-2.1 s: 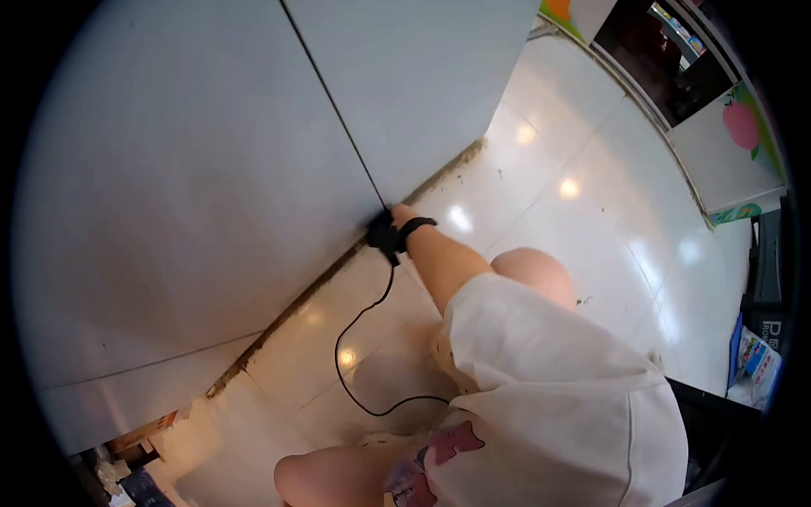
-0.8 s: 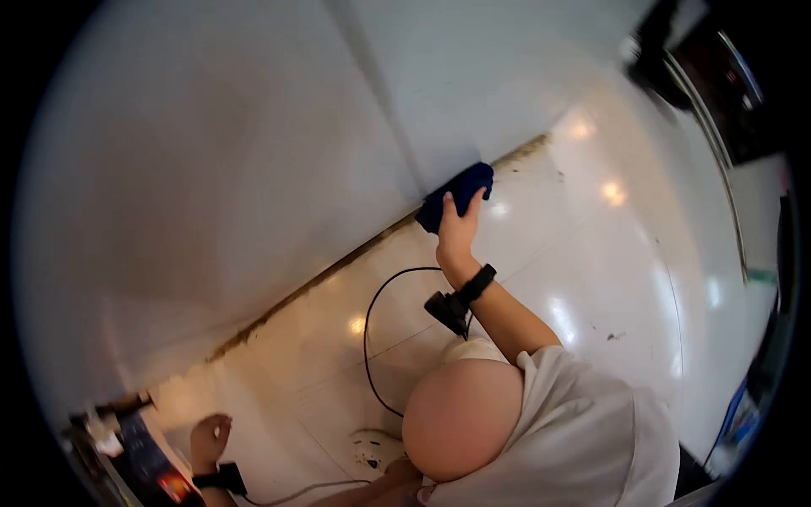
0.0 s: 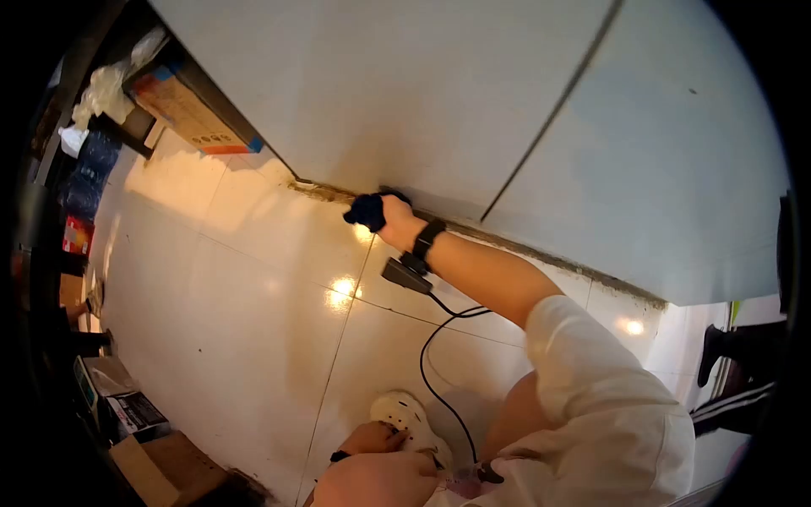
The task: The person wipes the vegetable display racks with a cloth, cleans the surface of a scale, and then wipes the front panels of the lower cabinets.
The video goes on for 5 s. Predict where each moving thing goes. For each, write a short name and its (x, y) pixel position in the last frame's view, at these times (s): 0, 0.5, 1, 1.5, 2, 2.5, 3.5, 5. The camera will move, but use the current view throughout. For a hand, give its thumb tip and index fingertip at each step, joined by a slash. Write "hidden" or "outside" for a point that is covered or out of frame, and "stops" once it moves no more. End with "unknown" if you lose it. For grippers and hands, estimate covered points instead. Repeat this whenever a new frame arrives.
dark blue cloth: (366, 210) (346, 196) (288, 179) (496, 284) (615, 331) (605, 290) (556, 267) (600, 288)
left hand: (406, 440)/(392, 446) (404, 434)/(381, 448) (402, 437)/(380, 450) (398, 437)/(383, 445) (390, 432)/(376, 443) (403, 387)/(391, 398) (392, 396)/(382, 405) (360, 352)/(347, 364)
right hand: (373, 198)/(363, 200) (353, 185)/(338, 182) (299, 172)/(290, 169) (489, 273)/(483, 273) (621, 325)/(612, 327) (611, 286)/(607, 280) (564, 265)/(560, 266) (609, 288)/(603, 286)

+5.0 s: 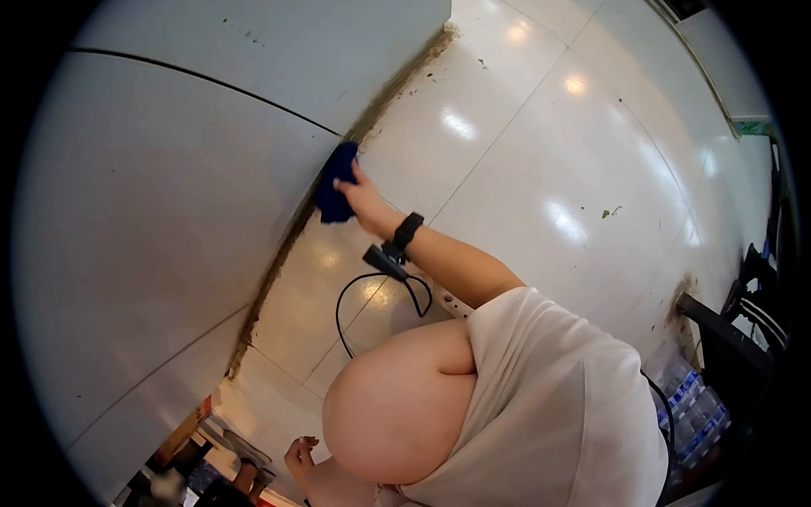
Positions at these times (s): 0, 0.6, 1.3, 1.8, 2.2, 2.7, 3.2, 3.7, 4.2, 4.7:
dark blue cloth: (336, 183) (346, 180) (379, 108) (419, 102) (440, 42) (328, 210) (213, 346) (170, 477) hidden hidden
left hand: (298, 439)/(311, 442) (304, 452)/(315, 454) (282, 441)/(293, 445) (268, 439)/(278, 440) (275, 420)/(283, 422) (266, 428)/(271, 429) (252, 448)/(255, 445) (213, 501)/(215, 504) unknown
right hand: (330, 182)/(346, 164) (345, 178)/(362, 158) (372, 137)/(384, 101) (418, 111)/(436, 85) (430, 55)/(449, 33) (356, 220)/(327, 193) (224, 355)/(211, 330) (163, 483)/(160, 460) unknown

